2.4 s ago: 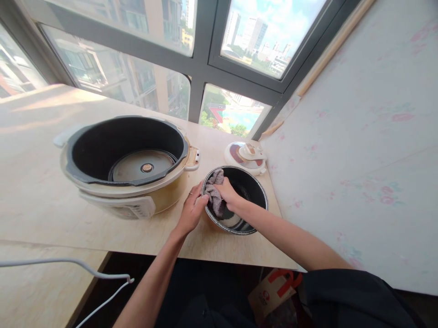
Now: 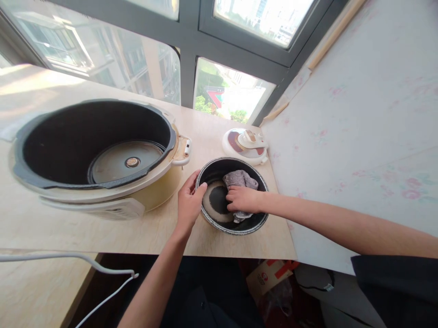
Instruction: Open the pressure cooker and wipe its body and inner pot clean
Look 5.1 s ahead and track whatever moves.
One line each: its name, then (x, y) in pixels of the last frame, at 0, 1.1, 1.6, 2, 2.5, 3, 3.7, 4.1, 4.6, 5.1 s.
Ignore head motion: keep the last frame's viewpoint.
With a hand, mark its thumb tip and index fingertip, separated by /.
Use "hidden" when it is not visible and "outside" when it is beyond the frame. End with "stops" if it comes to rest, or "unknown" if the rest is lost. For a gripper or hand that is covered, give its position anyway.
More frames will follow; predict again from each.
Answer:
gold inner pot with black interior: (231, 195) (236, 197) (237, 198) (238, 199) (235, 201) (234, 202) (239, 201) (240, 201) (258, 214) (258, 214)
gray-purple cleaning cloth: (241, 190) (247, 190) (224, 179) (229, 179) (242, 176) (225, 196) (223, 207) (232, 211) (251, 179) (271, 189)
left hand: (205, 182)/(201, 170) (205, 189)/(205, 170) (204, 189)/(205, 170) (204, 190)/(205, 171) (204, 190)/(205, 171) (204, 190)/(206, 170) (206, 184)/(202, 170) (207, 185)/(203, 170) (225, 201)/(230, 185) (261, 219)/(249, 189)
right hand: (233, 207)/(232, 210) (247, 200)/(247, 207) (227, 195)/(231, 198) (229, 188)/(234, 190) (239, 187)/(243, 190) (234, 189)/(223, 185) (221, 212)/(211, 214) (234, 211)/(224, 211) (255, 186)/(254, 172) (281, 174)/(274, 171)

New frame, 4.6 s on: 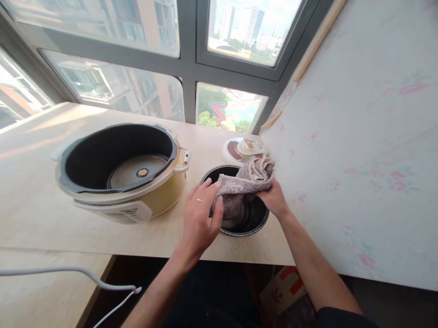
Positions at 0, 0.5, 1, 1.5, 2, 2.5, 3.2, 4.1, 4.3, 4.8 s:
gold inner pot with black interior: (235, 204) (235, 204) (235, 204) (235, 204) (235, 204) (235, 204) (235, 204) (231, 192) (235, 194) (232, 200)
gray-purple cleaning cloth: (246, 182) (262, 190) (259, 202) (244, 192) (228, 199) (220, 194) (259, 193) (301, 212) (278, 209) (261, 208)
left hand: (220, 202)/(224, 187) (252, 216)/(241, 190) (244, 200)/(242, 189) (233, 189)/(226, 175) (236, 193)/(226, 180) (220, 189)/(222, 184) (270, 226)/(239, 171) (242, 198)/(227, 210) (242, 191)/(229, 203) (240, 189)/(231, 204)
right hand: (250, 189)/(249, 176) (271, 176)/(267, 174) (257, 176)/(250, 176) (249, 172)/(240, 173) (235, 184)/(224, 180) (251, 179)/(232, 185) (258, 183)/(252, 180) (307, 205)/(302, 199) (270, 213)/(278, 201) (257, 204)/(268, 180)

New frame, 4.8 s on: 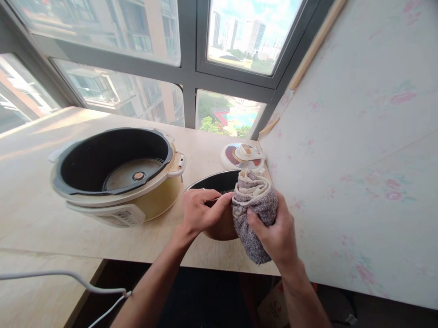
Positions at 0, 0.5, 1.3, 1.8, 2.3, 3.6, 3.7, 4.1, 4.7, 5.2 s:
gold inner pot with black interior: (219, 206) (225, 207) (224, 209) (226, 215) (224, 218) (222, 209) (223, 210) (227, 208) (228, 215) (224, 211)
gray-purple cleaning cloth: (254, 214) (276, 200) (266, 202) (261, 214) (271, 204) (262, 219) (268, 222) (277, 205) (277, 200) (268, 207)
left hand: (232, 194)/(224, 209) (222, 195)/(213, 210) (223, 196)/(221, 192) (232, 184)/(219, 198) (215, 184)/(196, 208) (218, 183)/(209, 205) (216, 185)/(202, 207) (195, 185)/(185, 205) (184, 195)/(193, 207) (215, 193)/(216, 199)
right hand: (250, 210)/(261, 186) (270, 186)/(269, 181) (258, 192)/(253, 174) (253, 202)/(254, 179) (265, 192)/(264, 181) (255, 208)/(251, 184) (260, 209)/(255, 186) (271, 189)/(269, 183) (270, 186)/(263, 181) (262, 195)/(251, 182)

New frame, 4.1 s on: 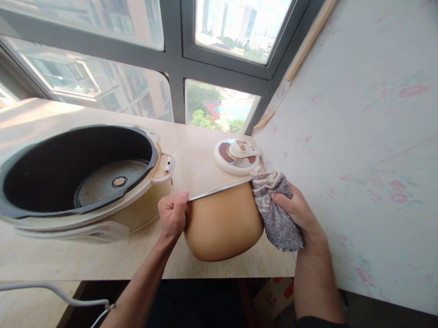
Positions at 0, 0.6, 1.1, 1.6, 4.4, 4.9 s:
gold inner pot with black interior: (223, 220) (224, 224) (222, 238) (214, 248) (223, 206) (219, 210)
gray-purple cleaning cloth: (276, 210) (276, 204) (269, 218) (265, 236) (244, 281) (278, 224)
left hand: (184, 192)/(174, 216) (173, 203)/(184, 215) (208, 204)/(210, 210) (201, 198)/(182, 222) (178, 202)/(186, 206) (169, 204)/(175, 206)
right hand: (270, 193)/(266, 185) (268, 189)/(260, 183) (262, 204)/(248, 188) (252, 219)/(241, 193) (239, 272)/(264, 248) (286, 212)/(291, 204)

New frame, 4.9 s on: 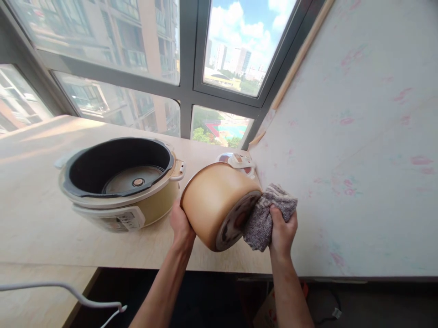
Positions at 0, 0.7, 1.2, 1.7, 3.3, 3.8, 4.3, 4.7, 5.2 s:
gold inner pot with black interior: (220, 205) (222, 199) (219, 207) (216, 205) hidden (240, 213) (247, 226) (246, 226) (247, 219)
gray-purple cleaning cloth: (268, 215) (243, 256) (275, 216) (263, 231) (279, 228) (269, 250) hidden hidden hidden
left hand: (181, 198)/(185, 201) (181, 199)/(183, 208) (180, 205)/(184, 211) (176, 206)/(180, 208) unknown
right hand: (273, 204)/(278, 200) (243, 249)/(255, 234) (272, 205)/(285, 190) (269, 216)/(272, 212) (280, 220)/(288, 215) (262, 219)/(259, 212) (282, 207)/(277, 197) (267, 194)/(255, 183) (286, 206)/(282, 176)

